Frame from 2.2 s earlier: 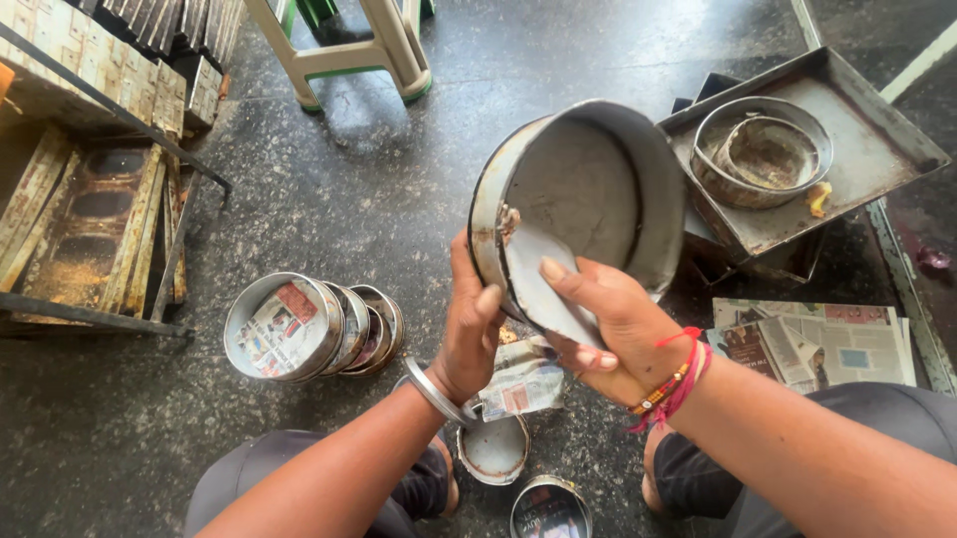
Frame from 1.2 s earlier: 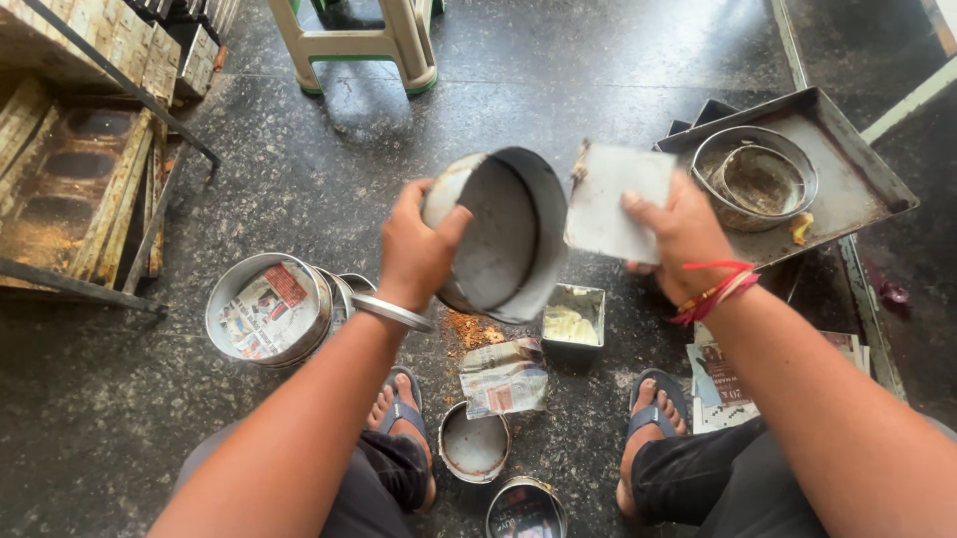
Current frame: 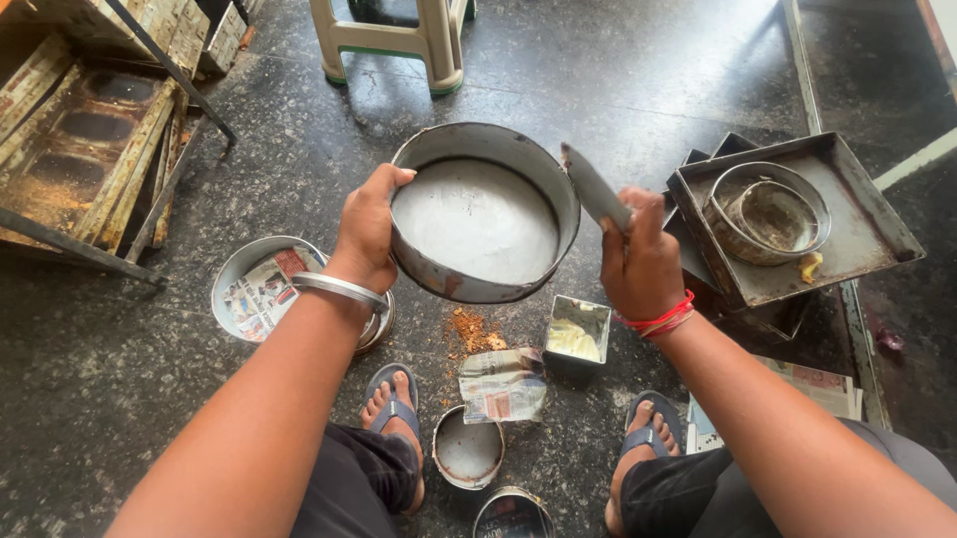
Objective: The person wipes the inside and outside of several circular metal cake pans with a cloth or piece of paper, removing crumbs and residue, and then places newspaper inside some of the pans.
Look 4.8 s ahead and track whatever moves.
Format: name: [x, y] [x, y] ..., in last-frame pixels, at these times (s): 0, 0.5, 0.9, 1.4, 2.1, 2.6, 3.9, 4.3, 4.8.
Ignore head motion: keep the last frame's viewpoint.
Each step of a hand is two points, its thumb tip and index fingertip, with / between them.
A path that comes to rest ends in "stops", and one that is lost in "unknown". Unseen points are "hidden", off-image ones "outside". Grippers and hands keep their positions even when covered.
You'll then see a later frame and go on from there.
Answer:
large round metal cake pan: [483, 212] [470, 208] [469, 249] [462, 251] [471, 211] [465, 245] [416, 221] [440, 237] [461, 271]
flat square metal scraper: [595, 191] [602, 204] [571, 213] [543, 283] [592, 184] [609, 181] [579, 214] [588, 199] [521, 293]
left hand: [401, 171]/[422, 178] [391, 164]/[410, 170] [442, 192]/[435, 175] [451, 200]/[430, 163] [384, 158]/[415, 166] [411, 179]/[426, 189] [395, 172]/[365, 139] [422, 184]/[398, 151] [469, 217]/[441, 184]
right hand: [608, 215]/[622, 197] [640, 220]/[612, 193] [606, 223]/[582, 192] [566, 268]/[550, 242] [609, 213]/[618, 196] [650, 187]/[650, 169] [614, 220]/[614, 203] [630, 203]/[622, 185] [555, 285]/[524, 264]

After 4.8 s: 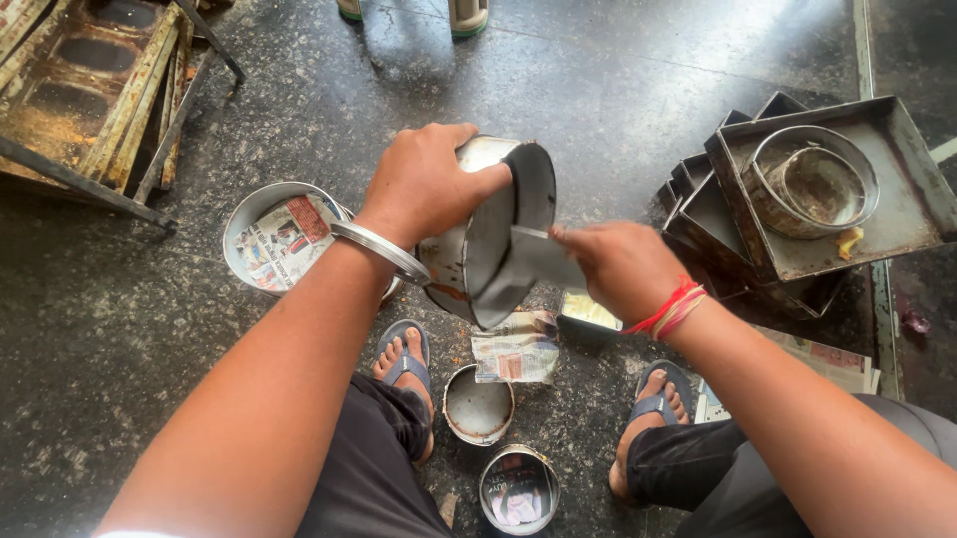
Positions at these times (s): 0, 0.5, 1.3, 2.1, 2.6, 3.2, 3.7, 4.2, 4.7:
large round metal cake pan: [487, 230] [491, 225] [491, 140] [515, 111] [533, 121] [517, 109] [542, 118] [469, 57] [439, 116]
flat square metal scraper: [547, 259] [627, 167] [586, 238] [621, 209] [633, 210] [634, 197] [646, 202] [597, 206] [775, 4]
left hand: [503, 172]/[471, 134] [450, 153]/[461, 151] [417, 118]/[428, 120] [491, 153]/[471, 142] [519, 176]/[498, 176] [490, 150]/[499, 165] [527, 173]/[517, 173] [484, 136]/[422, 126] [419, 147]/[374, 133]
right hand: [585, 252]/[553, 227] [664, 175]/[668, 152] [605, 249]/[592, 225] [628, 211]/[626, 191] [638, 210]/[628, 190] [642, 195]/[634, 174] [651, 196]/[637, 177] [610, 208]/[608, 182] [750, 67]/[825, 14]

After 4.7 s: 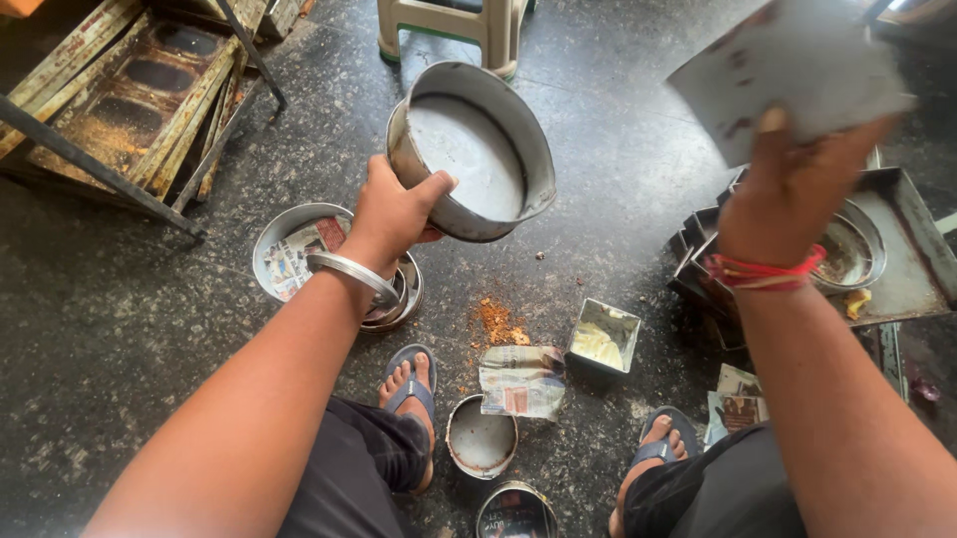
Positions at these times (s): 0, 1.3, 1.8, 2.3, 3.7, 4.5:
large round metal cake pan: [471, 151] [486, 243] [491, 248] [487, 265] [490, 278] [498, 290]
flat square metal scraper: [785, 78] [505, 377] [511, 390] [516, 398] [537, 405] [537, 388]
left hand: [451, 178]/[408, 162] [486, 223]/[444, 187] [492, 235]/[450, 197] [494, 245]/[450, 210] [509, 251]/[471, 208] [516, 267]/[483, 225]
right hand: [761, 130]/[830, 90] [520, 382]/[509, 368] [512, 375]/[513, 377] [517, 375]/[514, 374] [531, 408]/[550, 397] [529, 407]/[542, 404]

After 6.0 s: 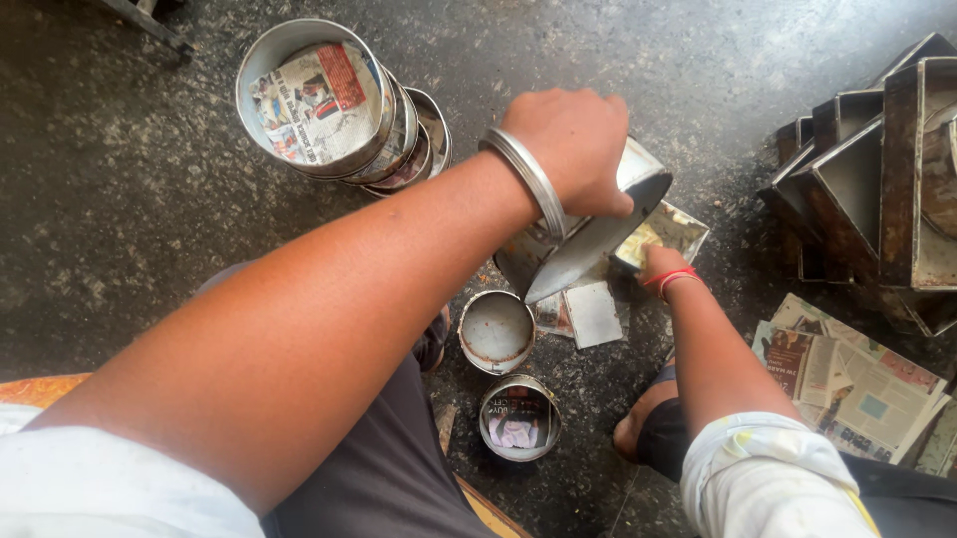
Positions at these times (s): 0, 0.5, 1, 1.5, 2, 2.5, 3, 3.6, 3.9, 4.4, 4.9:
large round metal cake pan: [586, 221] [588, 221] [579, 220] [646, 198] [730, 227] [784, 173] [765, 144] [800, 217] [867, 160] [836, 154] [745, 127]
left hand: [615, 205]/[594, 134] [616, 208]/[594, 138] [616, 201]/[595, 131] [670, 137]/[615, 106] [689, 131]/[647, 94] [716, 105]/[681, 36] [707, 115]/[681, 21] [738, 201]/[803, 67] [752, 164]/[807, 11] [753, 157]/[791, 7] [725, 79]/outside
right hand: [636, 275]/[641, 250] [639, 274]/[640, 258] [638, 265]/[659, 253] outside/[889, 149] [674, 250]/[755, 135] [724, 233]/[772, 120] [609, 285]/[614, 216] [628, 327]/[663, 278] [570, 327]/[603, 222] [600, 293]/[614, 213] [592, 292]/[586, 238]

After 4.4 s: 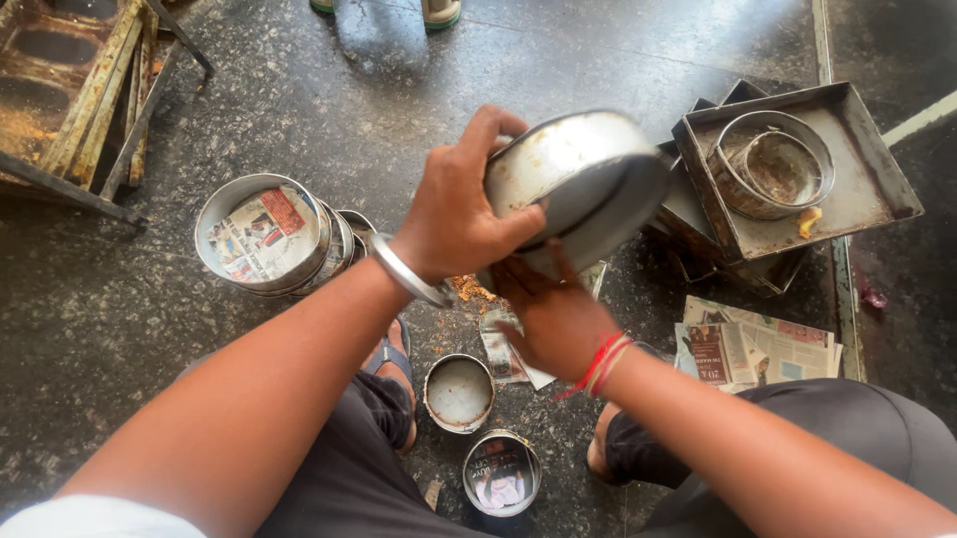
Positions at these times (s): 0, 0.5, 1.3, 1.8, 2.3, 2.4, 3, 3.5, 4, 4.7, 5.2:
large round metal cake pan: [576, 199] [541, 193] [533, 201] [512, 197] [532, 178] [503, 232] [518, 213] [536, 200] [457, 182] [453, 214] [466, 209]
left hand: [539, 209]/[526, 137] [518, 172]/[489, 124] [500, 177]/[484, 128] [507, 150]/[481, 116] [482, 150]/[470, 132] [487, 172]/[462, 148] [507, 161]/[489, 130] [515, 187]/[489, 159] [461, 181]/[432, 132] [472, 194]/[435, 166] [472, 199]/[437, 178]
right hand: [505, 318]/[498, 261] [499, 319]/[484, 282] [534, 297]/[520, 269] [519, 299]/[488, 271] [511, 288]/[478, 258] [515, 321]/[475, 290] [520, 309]/[483, 271] [483, 281]/[483, 281] [609, 228]/[622, 241] [563, 276]/[576, 254] [542, 275]/[565, 246]

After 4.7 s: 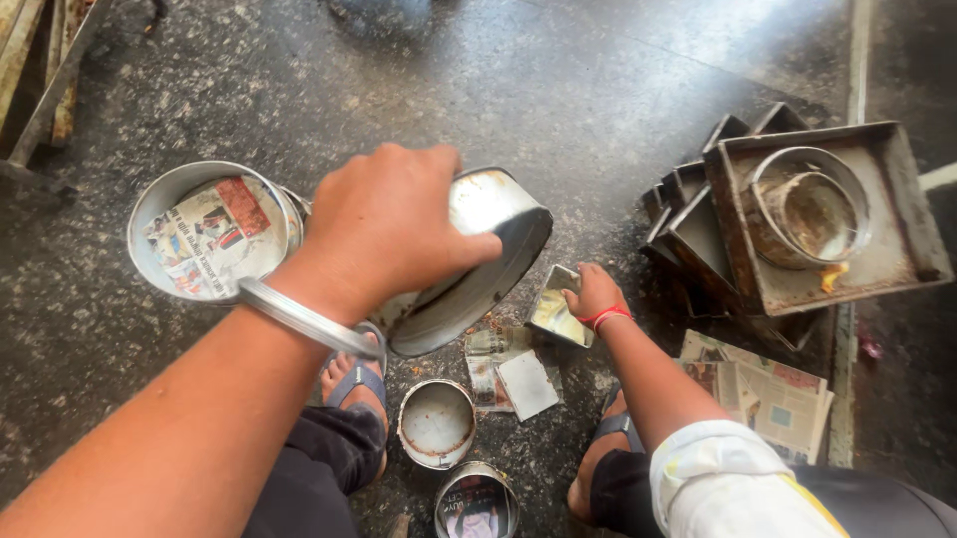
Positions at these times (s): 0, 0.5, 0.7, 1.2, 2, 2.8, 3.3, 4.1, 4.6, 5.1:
large round metal cake pan: [461, 262] [477, 254] [480, 262] [480, 250] [506, 309] [574, 335] [584, 325] [569, 323] [600, 345] [581, 371]
newspaper sheet with blue picture: [775, 408] [775, 408] [775, 408] [775, 408] [775, 408] [775, 408] [799, 426] [799, 418] [807, 418] [829, 445]
left hand: [489, 241]/[441, 191] [488, 243]/[442, 205] [493, 253]/[447, 211] [508, 239]/[478, 187] [530, 290]/[508, 228] [568, 341]/[586, 242] [557, 332]/[567, 238] [557, 328]/[567, 219] [595, 345]/[610, 232] [600, 359]/[613, 252]
right hand: [567, 293]/[583, 268] [543, 287]/[571, 256] [553, 270]/[581, 248] [550, 352]/[582, 315] [539, 372]/[547, 360] [678, 419]/[710, 436] [745, 421]/[770, 428] [776, 420]/[794, 433] [817, 426]/[826, 436] [858, 425]/[874, 446]

